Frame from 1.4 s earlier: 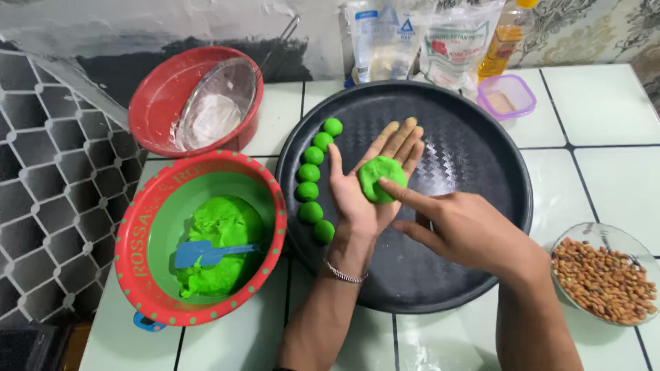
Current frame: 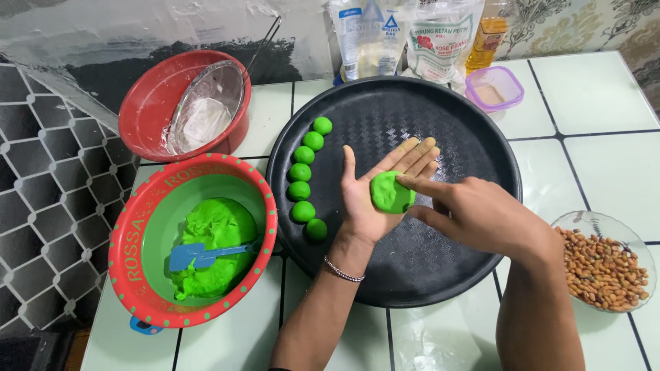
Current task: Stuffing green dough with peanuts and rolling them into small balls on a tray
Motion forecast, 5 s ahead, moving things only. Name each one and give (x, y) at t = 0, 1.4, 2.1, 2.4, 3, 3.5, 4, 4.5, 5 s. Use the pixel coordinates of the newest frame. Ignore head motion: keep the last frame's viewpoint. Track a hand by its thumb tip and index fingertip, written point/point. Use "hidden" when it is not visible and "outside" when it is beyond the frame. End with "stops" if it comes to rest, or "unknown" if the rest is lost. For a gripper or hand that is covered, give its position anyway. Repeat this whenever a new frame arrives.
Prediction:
left hand: (345, 145)/(417, 138) (347, 148)/(418, 141) (341, 153)/(409, 140) (335, 151)/(404, 139) (342, 152)/(406, 139) (331, 153)/(400, 135) (337, 154)/(409, 139) stops
right hand: (412, 214)/(394, 180) (413, 218)/(398, 179) (396, 222)/(378, 185) (395, 223)/(380, 200) (396, 205)/(415, 170) (404, 206)/(431, 189) (401, 202)/(435, 192) (395, 205)/(428, 198) (399, 191)/(431, 191)

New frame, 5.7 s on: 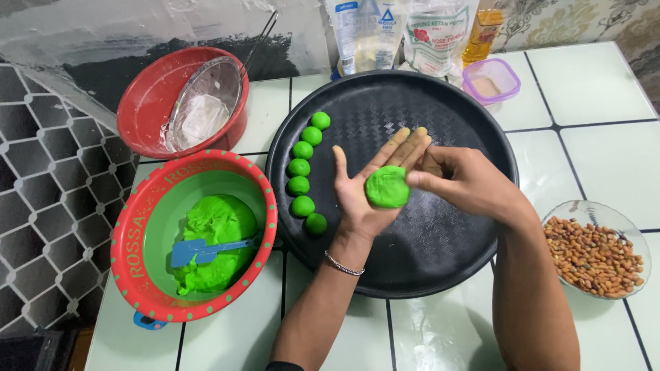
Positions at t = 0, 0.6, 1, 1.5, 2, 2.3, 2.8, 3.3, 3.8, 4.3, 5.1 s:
left hand: (333, 145)/(405, 130) (331, 147)/(405, 129) (333, 147)/(409, 132) (335, 146)/(405, 131) (334, 146)/(406, 130) (333, 147)/(402, 133) (331, 147)/(393, 132) (333, 145)/(396, 131) (335, 144)/(403, 129) (331, 143)/(392, 128) (325, 143)/(389, 127)
right hand: (407, 181)/(437, 186) (407, 167)/(438, 173) (393, 173)/(431, 100) (382, 182)/(414, 113) (385, 177)/(408, 112) (393, 176)/(394, 139) (406, 193)/(384, 183) (406, 184)/(376, 173) (397, 196)/(373, 195) (399, 196)/(372, 191) (394, 198)/(361, 191)

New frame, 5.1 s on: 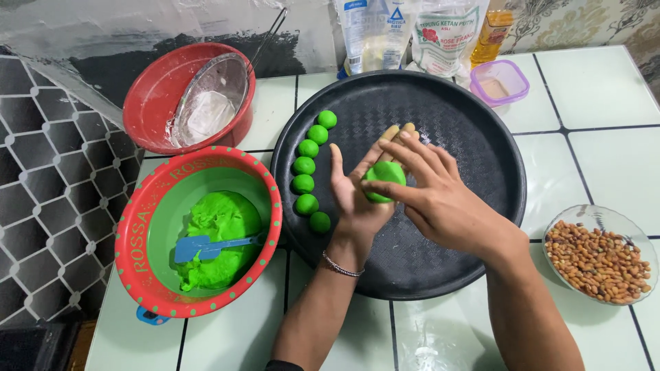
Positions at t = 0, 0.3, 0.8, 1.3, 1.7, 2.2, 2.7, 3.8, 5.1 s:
small piece of green dough: (384, 182) (383, 182) (378, 182) (390, 185) (393, 187) stops
left hand: (333, 141)/(397, 127) (330, 141)/(396, 125) (326, 143)/(390, 125) (337, 143)/(405, 129) (340, 143)/(410, 132) (342, 142)/(416, 129) (344, 142)/(415, 132) (350, 144)/(421, 134) (345, 144)/(411, 134)
right hand: (402, 198)/(368, 190) (412, 204)/(389, 207) (410, 194)/(392, 168) (389, 203)/(411, 138) (402, 192)/(422, 111) (412, 173)/(432, 108) (393, 188)/(419, 115) (401, 189)/(418, 112) (406, 172)/(421, 114)

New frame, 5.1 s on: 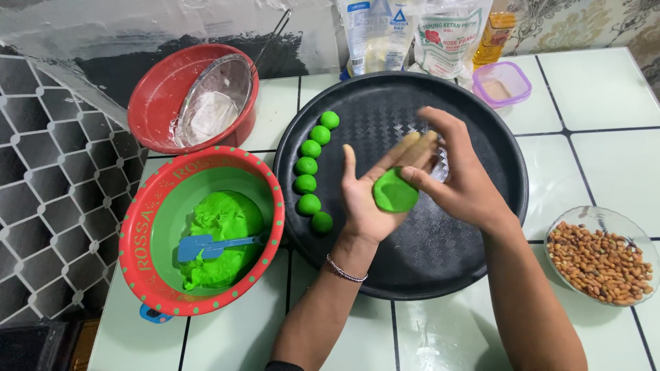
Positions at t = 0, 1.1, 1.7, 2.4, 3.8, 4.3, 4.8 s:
small piece of green dough: (396, 190) (380, 186) (382, 185) (384, 186) (380, 185) (386, 188) (387, 188)
left hand: (348, 144)/(413, 134) (324, 148)/(388, 128) (327, 149)/(390, 131) (331, 148)/(395, 131) (329, 148)/(388, 129) (337, 146)/(401, 131) (339, 144)/(401, 133)
right hand: (407, 172)/(423, 115) (388, 206)/(374, 188) (384, 213)/(373, 194) (391, 218)/(380, 206) (424, 195)/(392, 179) (417, 190)/(405, 181) (415, 191)/(390, 185)

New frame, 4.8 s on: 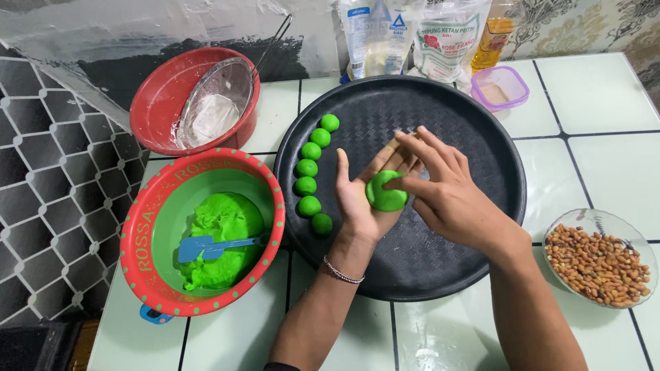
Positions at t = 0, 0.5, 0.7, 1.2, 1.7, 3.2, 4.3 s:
small piece of green dough: (387, 191) (385, 190) (386, 191) (387, 192) (380, 188) (391, 192) (367, 184)
left hand: (339, 147)/(401, 136) (338, 149)/(399, 137) (338, 147)/(403, 135) (341, 149)/(403, 138) (332, 146)/(392, 134) (342, 151)/(403, 138) (307, 156)/(369, 128)
right hand: (414, 194)/(390, 188) (413, 193)/(378, 181) (414, 190)/(390, 183) (410, 194)/(385, 188) (415, 199)/(376, 201) (422, 196)/(396, 179) (390, 230)/(366, 201)

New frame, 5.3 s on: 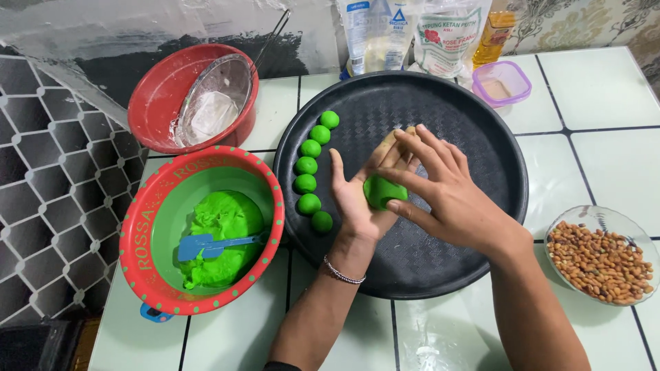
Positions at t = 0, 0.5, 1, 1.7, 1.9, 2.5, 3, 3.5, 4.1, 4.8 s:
small piece of green dough: (385, 191) (383, 190) (383, 189) (368, 183) (368, 182) (380, 189) (385, 193) (383, 198) (386, 204) (391, 208)
left hand: (331, 148)/(398, 132) (329, 149)/(394, 132) (326, 149)/(392, 135) (311, 153)/(372, 124) (309, 151)/(373, 124) (326, 156)/(387, 118) (329, 161)/(385, 119) (322, 153)/(387, 118) (326, 147)/(389, 123) (327, 147)/(391, 126)
right hand: (394, 208)/(381, 174) (398, 207)/(395, 188) (390, 214)/(374, 189) (396, 220)/(374, 186) (400, 213)/(379, 171) (389, 179)/(386, 158) (388, 192)/(392, 174) (383, 210)/(385, 172) (383, 223)/(377, 195) (382, 228)/(379, 204)

